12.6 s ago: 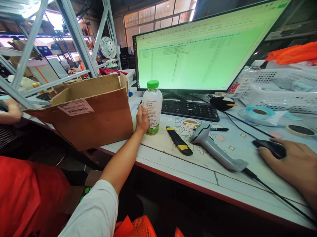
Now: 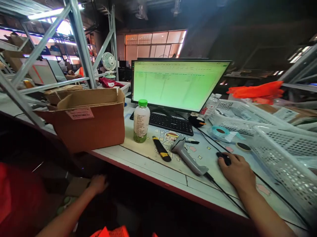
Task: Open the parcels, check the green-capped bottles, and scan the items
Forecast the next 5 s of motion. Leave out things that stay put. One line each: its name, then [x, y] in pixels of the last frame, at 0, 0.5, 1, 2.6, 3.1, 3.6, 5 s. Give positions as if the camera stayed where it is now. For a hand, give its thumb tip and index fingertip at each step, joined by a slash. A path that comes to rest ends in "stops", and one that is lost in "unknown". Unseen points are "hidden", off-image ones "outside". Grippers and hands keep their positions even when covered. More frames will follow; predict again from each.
white bottle with green cap: [142, 122] [142, 122] [141, 121] [142, 128] [143, 128] [139, 126] [147, 130]
left hand: [113, 186]/[113, 182] [139, 133]/[134, 124] [147, 132]/[133, 119] [147, 144]/[136, 132] [147, 144]/[136, 131] [146, 142]/[135, 132] [150, 150]/[137, 134]

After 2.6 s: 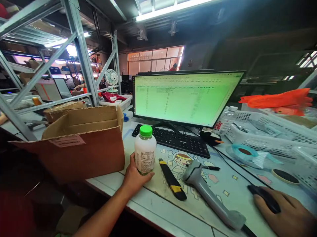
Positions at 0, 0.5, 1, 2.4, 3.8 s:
white bottle with green cap: [145, 151] [146, 150] [141, 148] [151, 154] [151, 167]
left hand: [151, 173]/[138, 155] [151, 172]/[138, 154] [150, 170]/[137, 156] [156, 183]/[139, 158] [162, 165]/[146, 139]

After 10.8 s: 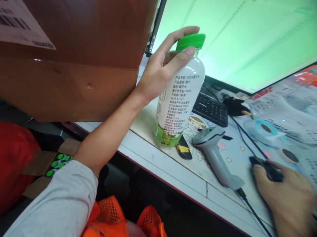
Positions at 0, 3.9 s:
white bottle with green cap: [180, 93] [182, 101]
left hand: [200, 45]/[203, 30] [209, 36]/[206, 34]

